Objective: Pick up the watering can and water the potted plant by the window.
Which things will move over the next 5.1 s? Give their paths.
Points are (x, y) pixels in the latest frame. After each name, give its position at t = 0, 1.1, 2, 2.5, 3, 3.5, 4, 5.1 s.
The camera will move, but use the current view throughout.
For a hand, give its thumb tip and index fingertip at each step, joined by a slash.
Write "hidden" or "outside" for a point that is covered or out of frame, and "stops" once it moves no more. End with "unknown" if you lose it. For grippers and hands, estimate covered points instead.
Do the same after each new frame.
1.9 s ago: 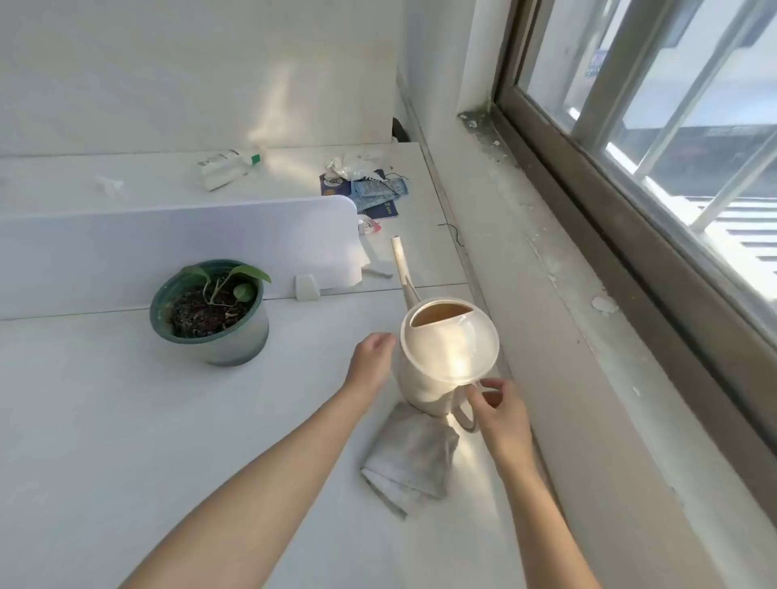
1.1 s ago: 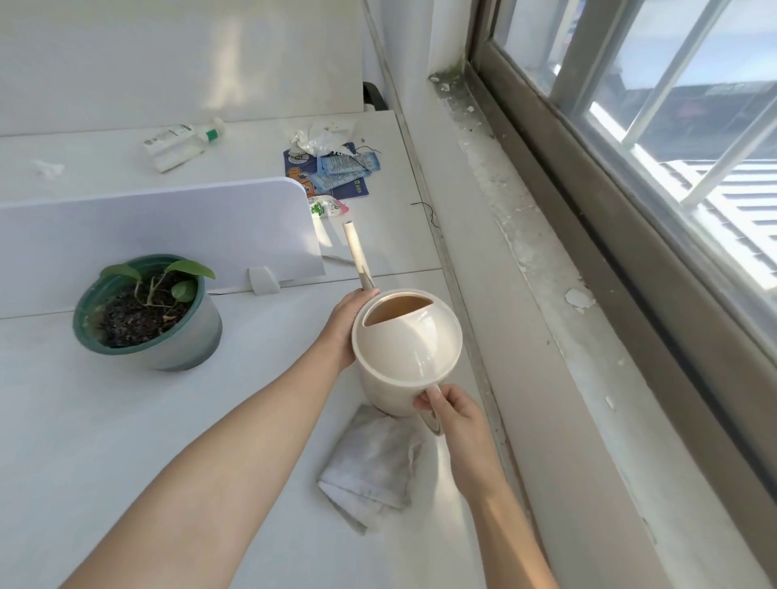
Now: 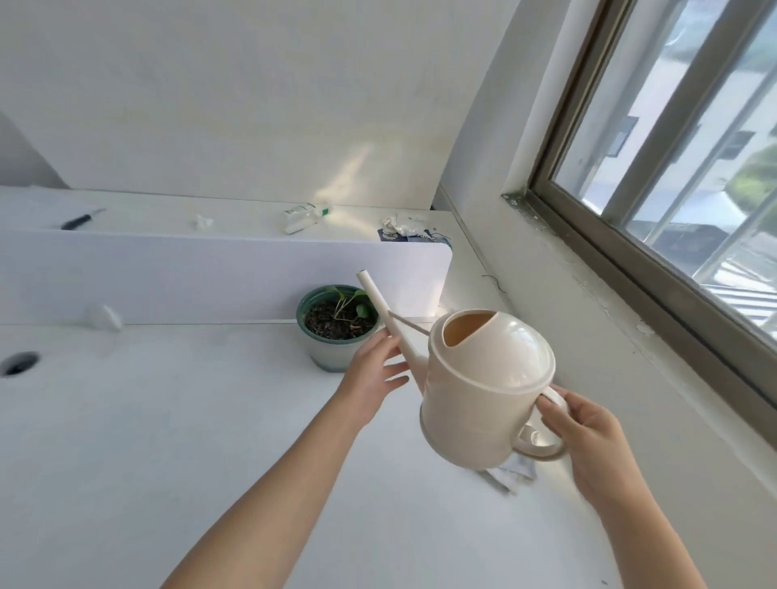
cream watering can: (486, 389) (454, 400) (462, 419) (421, 446) (329, 475) (288, 486) (281, 491) (278, 490)
left hand: (402, 331)/(413, 327) (391, 363)/(397, 367) (394, 374)/(401, 378) (348, 399)/(357, 387) (244, 445)/(246, 420) (195, 473)/(196, 448) (186, 480)/(195, 467) (305, 311)/(310, 306)
right hand: (554, 413)/(523, 383) (484, 400)/(477, 392) (489, 430)/(484, 428) (454, 475)/(449, 481) (371, 497)/(364, 501) (335, 500)/(321, 490) (326, 498)/(326, 482) (373, 318)/(381, 309)

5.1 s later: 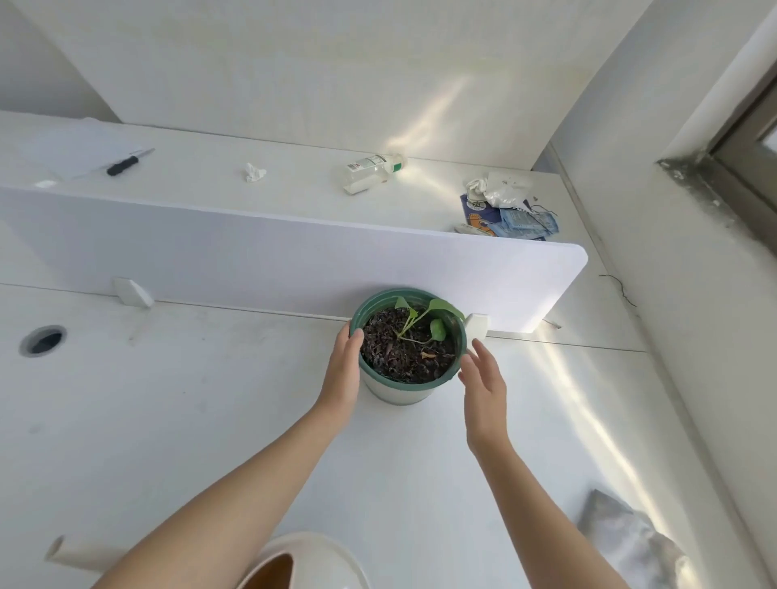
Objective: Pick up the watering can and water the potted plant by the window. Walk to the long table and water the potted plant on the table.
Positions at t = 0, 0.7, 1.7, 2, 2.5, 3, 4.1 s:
cream watering can: (303, 571) (303, 571) (303, 571) (303, 571) (323, 573) outside hidden
left hand: (362, 328)/(369, 317) (361, 322)/(378, 313) (171, 547)/(202, 508) outside (147, 567)/(144, 532) outside unknown
right hand: (457, 353)/(467, 334) (465, 355)/(468, 344) (451, 574)/(455, 528) outside outside outside unknown

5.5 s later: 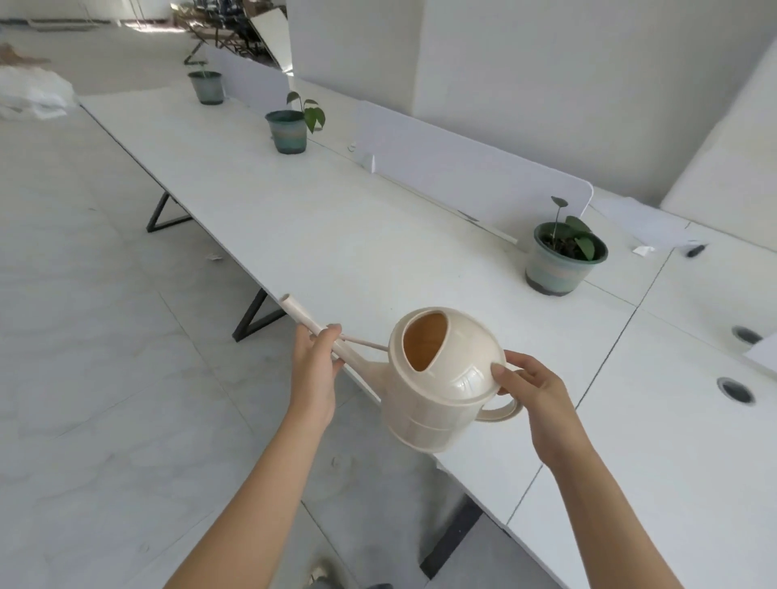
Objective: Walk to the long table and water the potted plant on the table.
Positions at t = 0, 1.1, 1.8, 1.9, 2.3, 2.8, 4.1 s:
cream watering can: (439, 379) (506, 285) (568, 309) (571, 308) (573, 308) (575, 299) (568, 287)
left hand: (337, 326)/(336, 318) (470, 229)/(470, 224) (553, 245)/(557, 235) (559, 248)/(561, 233) (567, 251)/(569, 245) (567, 245)/(569, 244) (556, 237)/(558, 242)
right hand: (487, 370)/(485, 355) (535, 282)/(544, 292) (584, 300)/(608, 297) (583, 306)/(610, 295) (583, 298)/(611, 288) (589, 282)/(617, 272) (578, 258)/(610, 255)

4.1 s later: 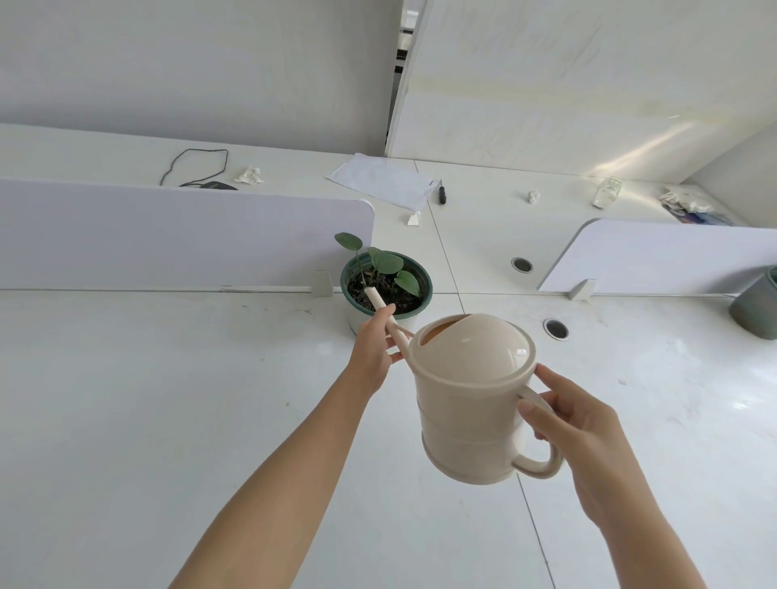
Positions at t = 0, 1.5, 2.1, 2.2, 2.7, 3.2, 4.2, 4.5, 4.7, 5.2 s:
cream watering can: (471, 396) (503, 473) (385, 477) (372, 476) (355, 477) (348, 488) stops
left hand: (393, 309)/(401, 317) (427, 379)/(433, 387) (259, 451)/(272, 449) (242, 457)/(255, 453) (218, 475)/(233, 460) (263, 389)/(260, 361) (357, 290)/(353, 276) (333, 287)/(331, 282) (355, 271)/(352, 270) (332, 308)/(318, 301)
right hand: (506, 403)/(517, 359) (582, 530)/(578, 504) (456, 526)/(438, 502) (444, 516)/(424, 497) (418, 509)/(397, 487) (449, 391)/(441, 372) (422, 291)/(425, 275) (436, 292)/(440, 286) (412, 304)/(417, 290) (444, 304)/(442, 303)

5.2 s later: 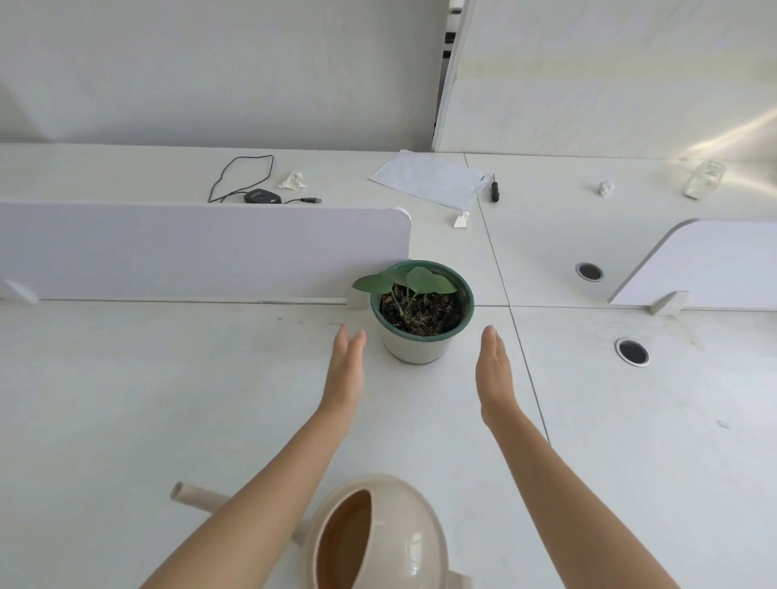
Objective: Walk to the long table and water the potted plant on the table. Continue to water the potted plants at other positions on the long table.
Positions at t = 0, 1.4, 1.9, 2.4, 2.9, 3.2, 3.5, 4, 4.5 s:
cream watering can: (374, 540) (393, 521) (434, 582) outside outside hidden hidden outside outside
left hand: (359, 331)/(347, 320) (229, 497)/(235, 463) (199, 586)/(206, 557) outside unknown
right hand: (488, 328)/(487, 324) (428, 574)/outside outside outside unknown

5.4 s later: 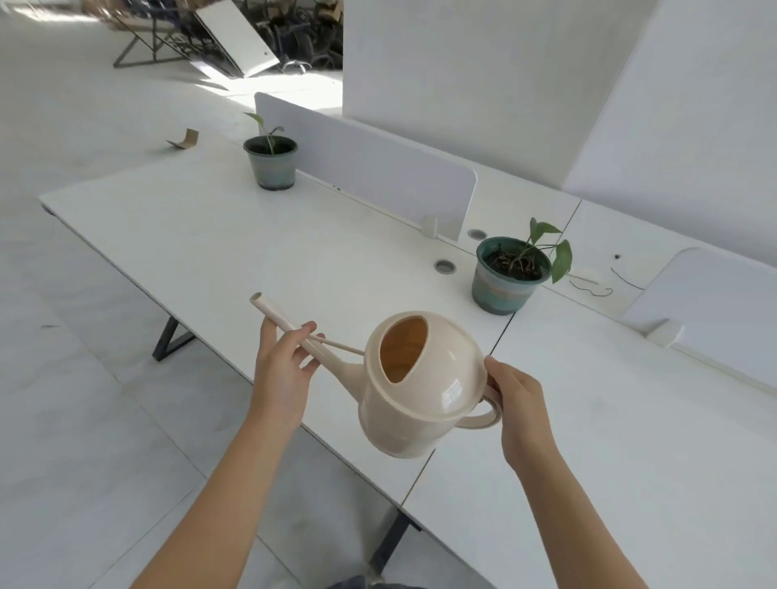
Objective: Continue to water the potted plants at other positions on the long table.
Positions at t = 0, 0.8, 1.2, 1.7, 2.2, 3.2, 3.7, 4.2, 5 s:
cream watering can: (420, 383) (438, 316) (473, 337) (519, 338) (520, 328) (549, 329) (496, 337) (454, 349) (419, 334)
left hand: (309, 326)/(298, 301) (384, 256)/(391, 240) (446, 264)/(456, 249) (496, 276)/(499, 270) (507, 279)/(510, 273) (533, 280)/(533, 282) (474, 278)/(479, 276) (421, 288)/(426, 281) (371, 280)/(377, 280)
right hand: (485, 359)/(495, 392) (495, 330)/(476, 335) (529, 362)/(503, 358) (553, 355)/(555, 330) (550, 334)/(553, 306) (574, 330)/(585, 310) (520, 360)/(526, 335) (470, 367)/(477, 351) (446, 356)/(447, 330)

